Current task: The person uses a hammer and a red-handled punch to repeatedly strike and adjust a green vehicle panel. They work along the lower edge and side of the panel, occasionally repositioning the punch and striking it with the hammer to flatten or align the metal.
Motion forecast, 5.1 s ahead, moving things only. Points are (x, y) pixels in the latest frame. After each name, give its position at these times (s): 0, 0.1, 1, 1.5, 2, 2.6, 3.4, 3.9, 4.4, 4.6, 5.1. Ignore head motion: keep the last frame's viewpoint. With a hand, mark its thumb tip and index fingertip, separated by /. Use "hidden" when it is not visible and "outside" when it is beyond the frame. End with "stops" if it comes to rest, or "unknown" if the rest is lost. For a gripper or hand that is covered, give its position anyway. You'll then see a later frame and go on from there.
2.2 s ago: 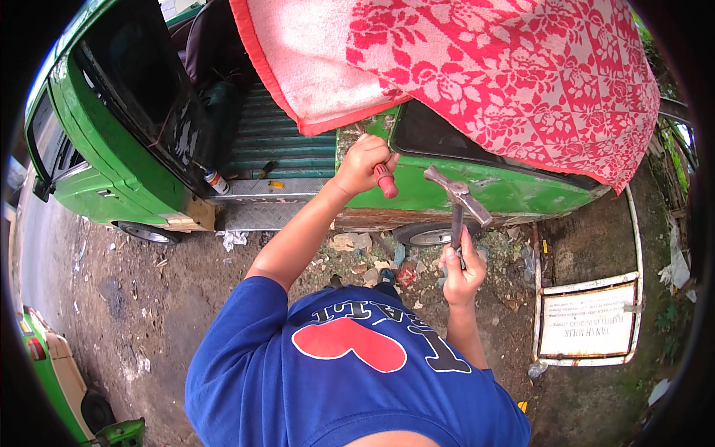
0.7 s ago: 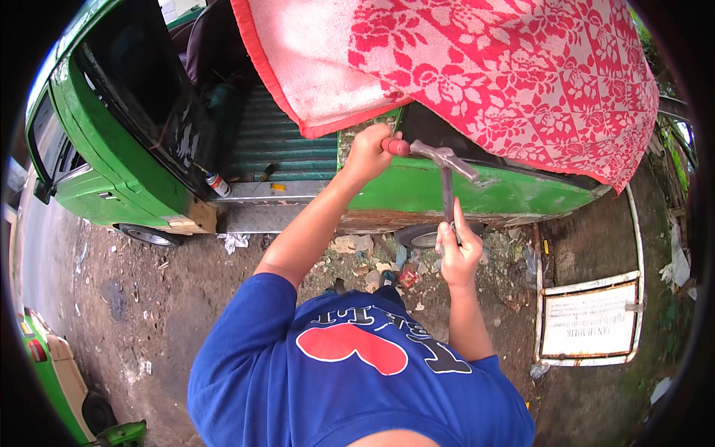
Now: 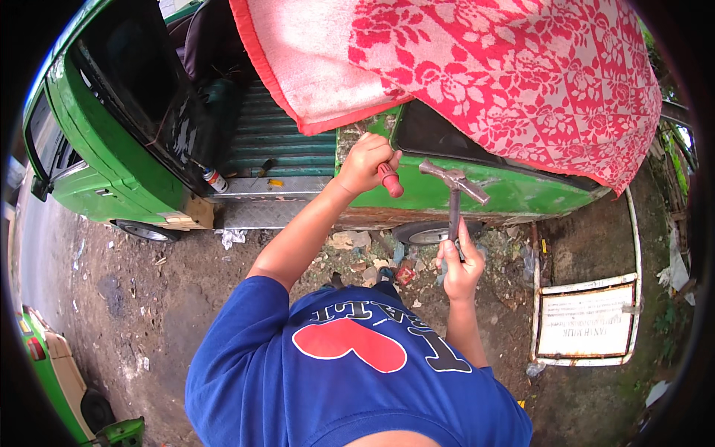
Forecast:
red-handled punch: (387, 175) (386, 174) (387, 161) (394, 175) (402, 169) (405, 150) (423, 158) (432, 149) (437, 128) (438, 133) (432, 151)
metal hammer: (455, 205) (453, 204) (487, 213) (475, 212) (476, 212) (500, 217) (488, 211) (493, 205) (495, 183) (515, 184) (501, 185)
left hand: (399, 157)/(384, 161) (399, 156)/(384, 160) (401, 147)/(383, 153) (408, 155)/(395, 159) (415, 151)/(398, 154) (418, 136)/(400, 141) (428, 151)/(417, 150) (433, 150)/(428, 143) (437, 131)/(429, 126) (434, 131)/(427, 127) (432, 151)/(429, 146)
right hand: (445, 243)/(457, 216) (444, 242)/(456, 216) (462, 249)/(482, 224) (459, 250)/(473, 226) (460, 250)/(474, 225) (472, 251)/(497, 226) (469, 248)/(485, 223) (477, 239)/(490, 216) (489, 212)/(499, 189) (491, 208)/(502, 185) (490, 213)/(500, 190)

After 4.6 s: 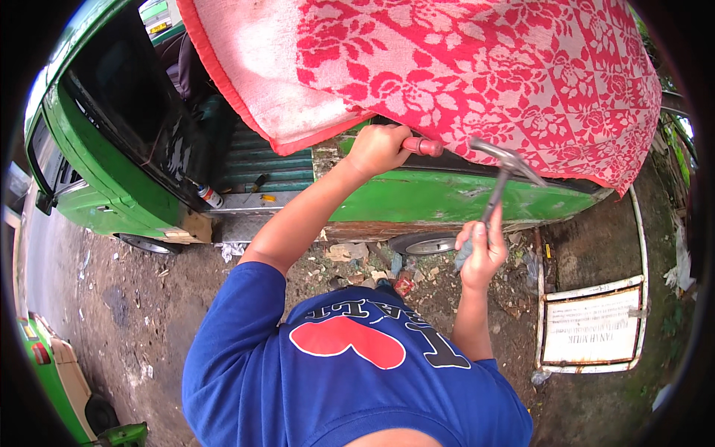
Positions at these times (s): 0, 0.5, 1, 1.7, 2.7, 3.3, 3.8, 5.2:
red-handled punch: (412, 145) (406, 165) (414, 162) (407, 146) (351, 196) (353, 197) (352, 195) (361, 163)
metal hammer: (495, 197) (480, 198) (487, 211) (458, 208) (464, 212) (458, 221) (456, 220) (401, 227)
left hand: (408, 144)/(401, 140) (405, 166)/(402, 161) (412, 166)/(404, 162) (405, 154)/(398, 150) (369, 181)/(351, 182) (369, 177)/(353, 180) (368, 177)/(351, 180) (377, 147)/(356, 156)
right hand: (468, 224)/(481, 198) (468, 229)/(480, 204) (470, 246)/(486, 221) (452, 240)/(464, 217) (453, 245)/(464, 219) (448, 252)/(458, 225) (446, 251)/(457, 224) (407, 265)/(410, 248)

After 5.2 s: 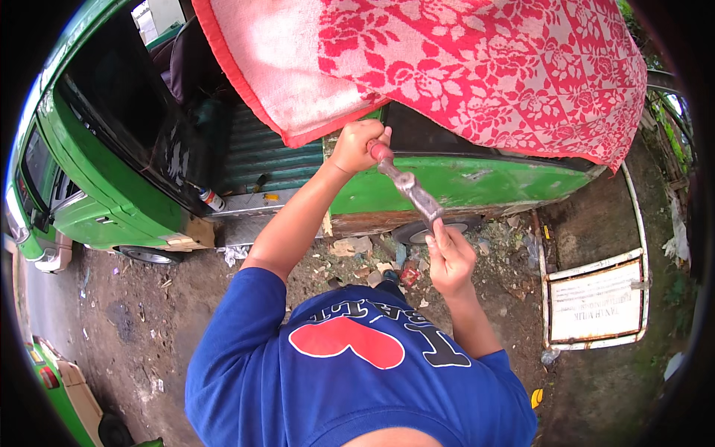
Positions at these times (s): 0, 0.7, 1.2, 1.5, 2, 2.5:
red-handled punch: (375, 148) (378, 180) (377, 179) (385, 166) (393, 162) (394, 168)
metal hammer: (422, 203) (470, 221) (457, 223) (488, 227) (446, 213) (479, 210)
left hand: (390, 131)/(371, 141) (389, 162)/(373, 166) (389, 158)/(373, 162) (397, 151)/(380, 155) (403, 152)/(389, 156) (401, 163)/(394, 161)
right hand: (430, 240)/(434, 221) (452, 253)/(453, 239) (448, 253)/(447, 245) (454, 251)/(462, 231) (450, 250)/(464, 226) (471, 243)/(478, 222)

